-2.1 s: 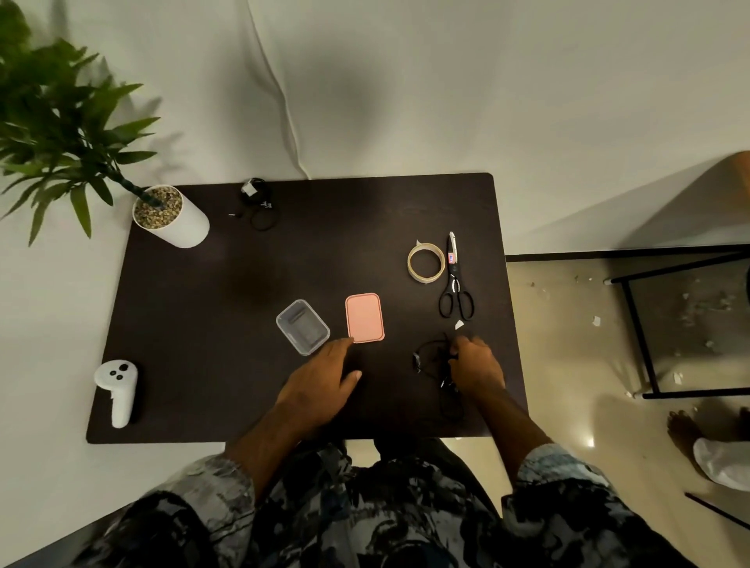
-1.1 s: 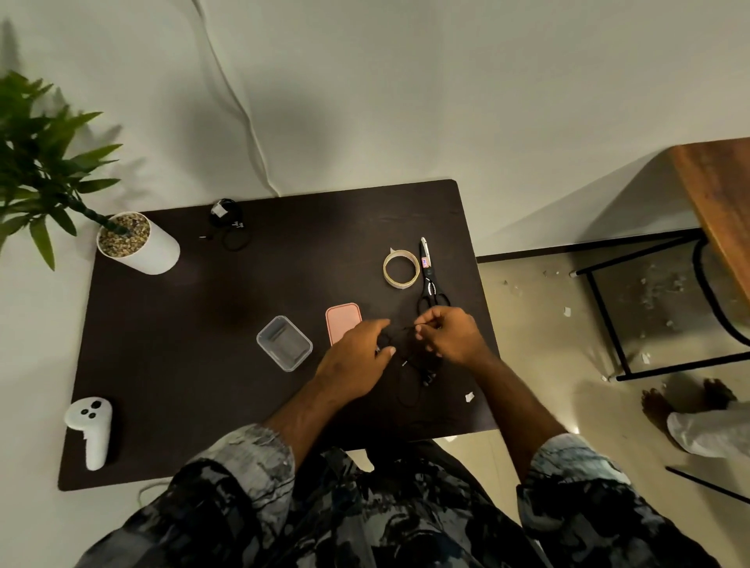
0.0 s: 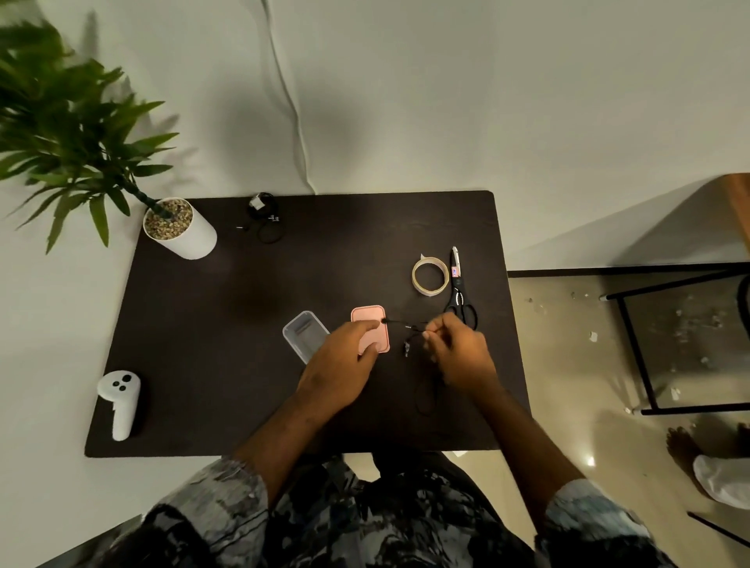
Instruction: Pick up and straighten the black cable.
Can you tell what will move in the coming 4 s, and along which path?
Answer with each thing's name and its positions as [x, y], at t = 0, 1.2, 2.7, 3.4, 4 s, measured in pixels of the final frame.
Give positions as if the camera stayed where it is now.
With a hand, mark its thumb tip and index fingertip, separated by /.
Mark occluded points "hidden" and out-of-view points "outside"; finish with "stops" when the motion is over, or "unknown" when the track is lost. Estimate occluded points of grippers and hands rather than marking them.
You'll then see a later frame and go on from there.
black earphone cable: [415, 337] [384, 262] [416, 261] [395, 235] [395, 282]
left hand: [378, 339]/[378, 312] [201, 212]/[209, 200] [394, 263]/[394, 251] [335, 231]/[347, 230] [255, 265]/[262, 261]
right hand: [429, 333]/[429, 332] [446, 289]/[467, 303] [456, 224]/[451, 226] [479, 221]/[475, 225] [553, 217]/[555, 202]

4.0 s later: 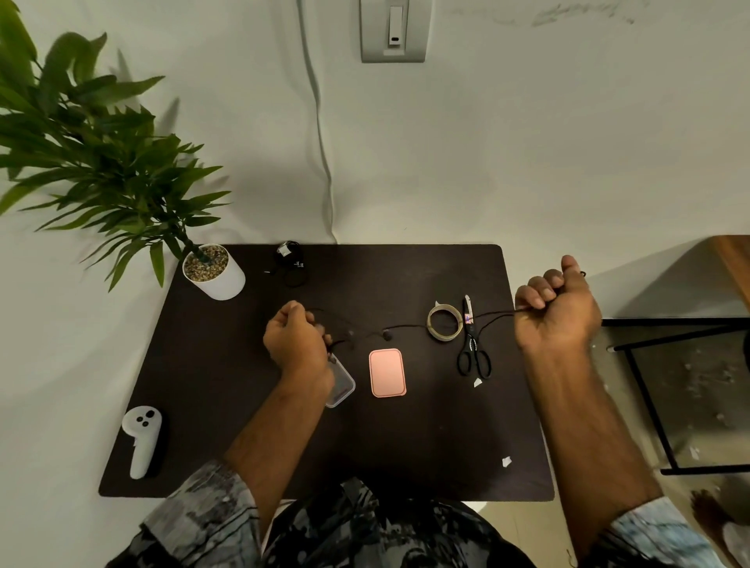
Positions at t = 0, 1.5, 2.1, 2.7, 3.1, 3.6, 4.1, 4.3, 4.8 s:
black earphone cable: [422, 326] [416, 289] [434, 274] [385, 335] [370, 336] [383, 326] [404, 323] [406, 323] [404, 315]
left hand: [295, 307]/[301, 304] [408, 255]/[431, 252] [351, 270]/[373, 292] [376, 261]/[407, 258] [363, 263]/[374, 257] [382, 286]/[405, 301] [393, 282]/[392, 281] [391, 283]/[409, 293] [399, 295]/[417, 329]
right hand: [562, 272]/[563, 260] [452, 241]/[434, 260] [567, 238]/[525, 262] [412, 298]/[392, 315] [383, 336]/[380, 343] [408, 286]/[407, 286] [411, 278]/[410, 282] [408, 284]/[408, 286] [412, 292]/[410, 290]

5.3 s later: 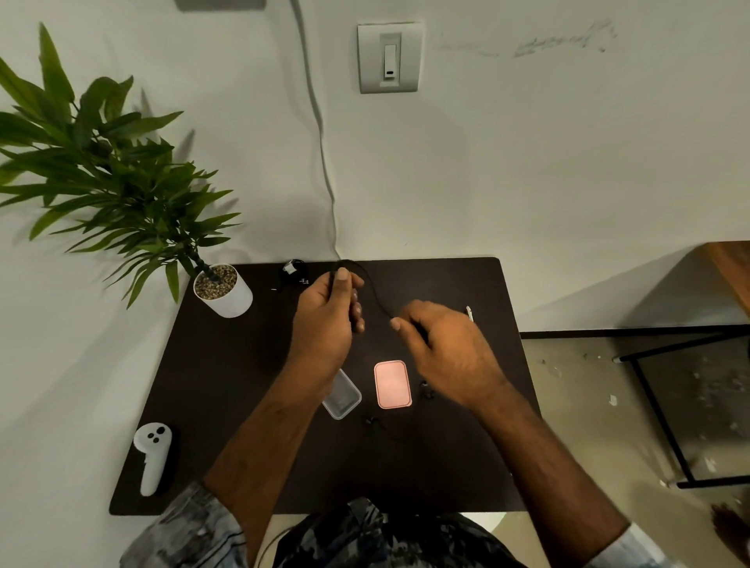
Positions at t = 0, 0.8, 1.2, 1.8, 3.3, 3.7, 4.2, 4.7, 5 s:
black earphone cable: [375, 296] [377, 320] [398, 323] [383, 305] [390, 308] [390, 323] [357, 307] [349, 307] [327, 312]
left hand: [345, 272]/[366, 287] [368, 284]/[391, 306] [396, 299]/[391, 348] [375, 286]/[392, 314] [382, 279]/[407, 322] [385, 286]/[410, 314] [331, 279]/[358, 288] [322, 273]/[346, 279] [292, 263]/[315, 271]
right hand: [396, 318]/[400, 329] [376, 348]/[370, 345] [414, 318]/[420, 299] [399, 310]/[395, 304] [397, 298]/[403, 293] [407, 293]/[412, 290] [375, 316]/[382, 313] [371, 329]/[380, 327] [383, 348]/[387, 352]

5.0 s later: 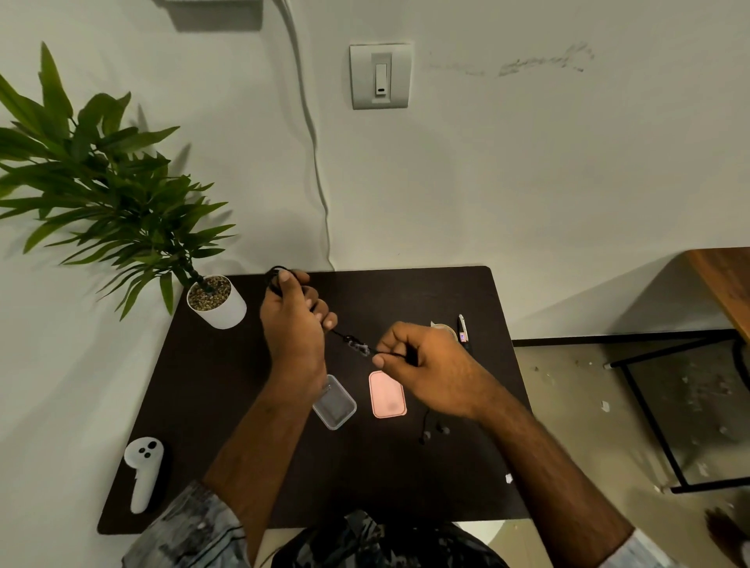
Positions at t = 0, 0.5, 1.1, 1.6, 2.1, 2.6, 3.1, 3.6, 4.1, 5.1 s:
black earphone cable: [322, 321] [377, 323] [395, 334] [356, 307] [328, 316] [387, 328] [382, 324] [363, 320] [357, 312] [377, 305]
left hand: [288, 273]/[310, 281] [375, 297]/[393, 321] [398, 300]/[411, 341] [339, 282]/[362, 300] [305, 275]/[325, 291] [381, 288]/[402, 338] [388, 289]/[396, 327] [350, 286]/[373, 310] [336, 284]/[373, 295] [382, 287]/[404, 296]
right hand: [378, 356]/[382, 359] [387, 317]/[391, 313] [407, 297]/[411, 292] [384, 324]/[391, 330] [376, 352]/[369, 351] [397, 309]/[396, 299] [403, 299]/[406, 295] [373, 320]/[371, 306] [355, 324]/[359, 297] [387, 309]/[383, 303]

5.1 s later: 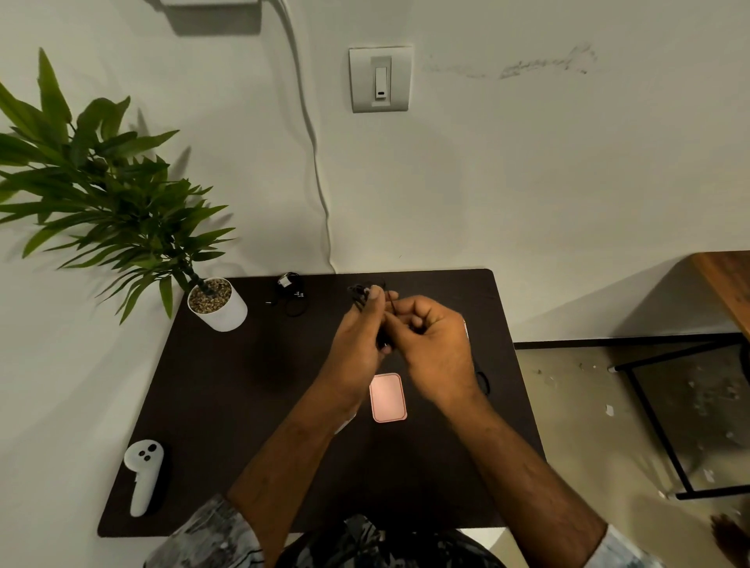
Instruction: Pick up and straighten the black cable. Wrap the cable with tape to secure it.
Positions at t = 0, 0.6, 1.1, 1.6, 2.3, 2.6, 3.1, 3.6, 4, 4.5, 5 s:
black earphone cable: [375, 312] [377, 306] [359, 298] [400, 319] [404, 339] [403, 343] [387, 303] [389, 299] [384, 304] [372, 297] [355, 288]
roll of masking tape: [441, 344] [441, 344] [441, 344] [441, 344] [441, 344] [441, 344] [441, 344] [439, 329] [427, 335] [404, 290] [399, 288]
left hand: [380, 294]/[403, 302] [395, 296]/[404, 314] [373, 288]/[395, 310] [407, 326]/[408, 343] [419, 347]/[418, 368] [413, 347]/[409, 365] [389, 315]/[391, 335] [391, 308]/[393, 327] [385, 310]/[390, 328] [379, 302]/[382, 315] [368, 292]/[374, 303]
right hand: [385, 316]/[382, 310] [391, 321]/[386, 320] [395, 300]/[402, 286] [396, 317]/[399, 306] [414, 325]/[409, 320] [409, 327]/[405, 322] [451, 347]/[451, 351] [445, 359]/[441, 359] [426, 367]/[425, 365] [390, 347]/[391, 339] [384, 350]/[386, 334]

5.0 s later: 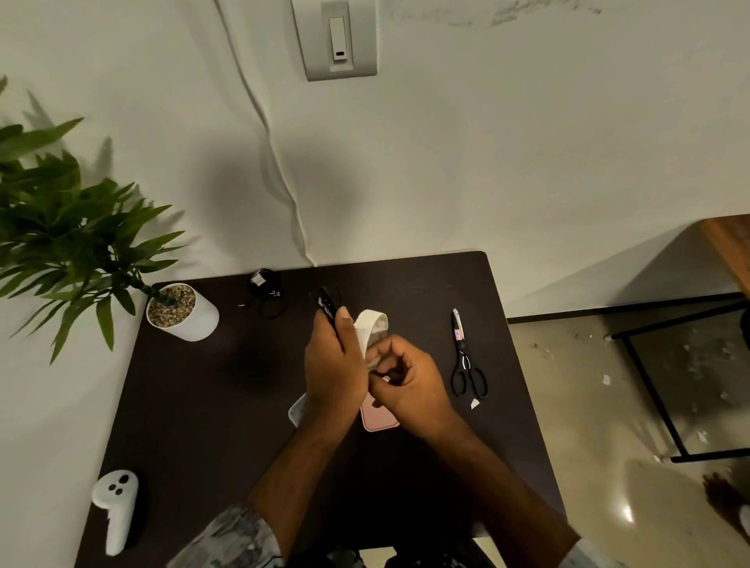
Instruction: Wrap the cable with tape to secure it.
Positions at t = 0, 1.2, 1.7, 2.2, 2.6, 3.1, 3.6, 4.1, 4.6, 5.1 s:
black earphone cable: [327, 306] [376, 331] [360, 333] [358, 328] [343, 327] [351, 330] [357, 331] [352, 321] [343, 312] [364, 324]
roll of masking tape: [371, 335] [383, 377] [379, 378] [375, 369] [365, 367] [372, 374] [381, 377] [374, 367] [369, 360] [384, 371]
black-handled scissors: [463, 354] [463, 354] [463, 354] [463, 354] [461, 351] [455, 365] [453, 380] [460, 397] [460, 443] [479, 458]
left hand: [342, 310]/[352, 320] [382, 341]/[385, 347] [365, 342]/[378, 346] [363, 339]/[371, 345] [351, 335]/[357, 345] [359, 339]/[360, 346] [366, 340]/[367, 346] [360, 331]/[359, 339] [353, 324]/[353, 332] [371, 337]/[372, 340]
right hand: [367, 375]/[367, 357] [410, 330]/[410, 329] [410, 335]/[403, 341] [459, 376]/[470, 373] [468, 396]/[489, 386] [471, 400]/[484, 384] [459, 411]/[472, 402] [427, 432]/[428, 426] [418, 482]/[420, 463] [415, 471]/[429, 459]

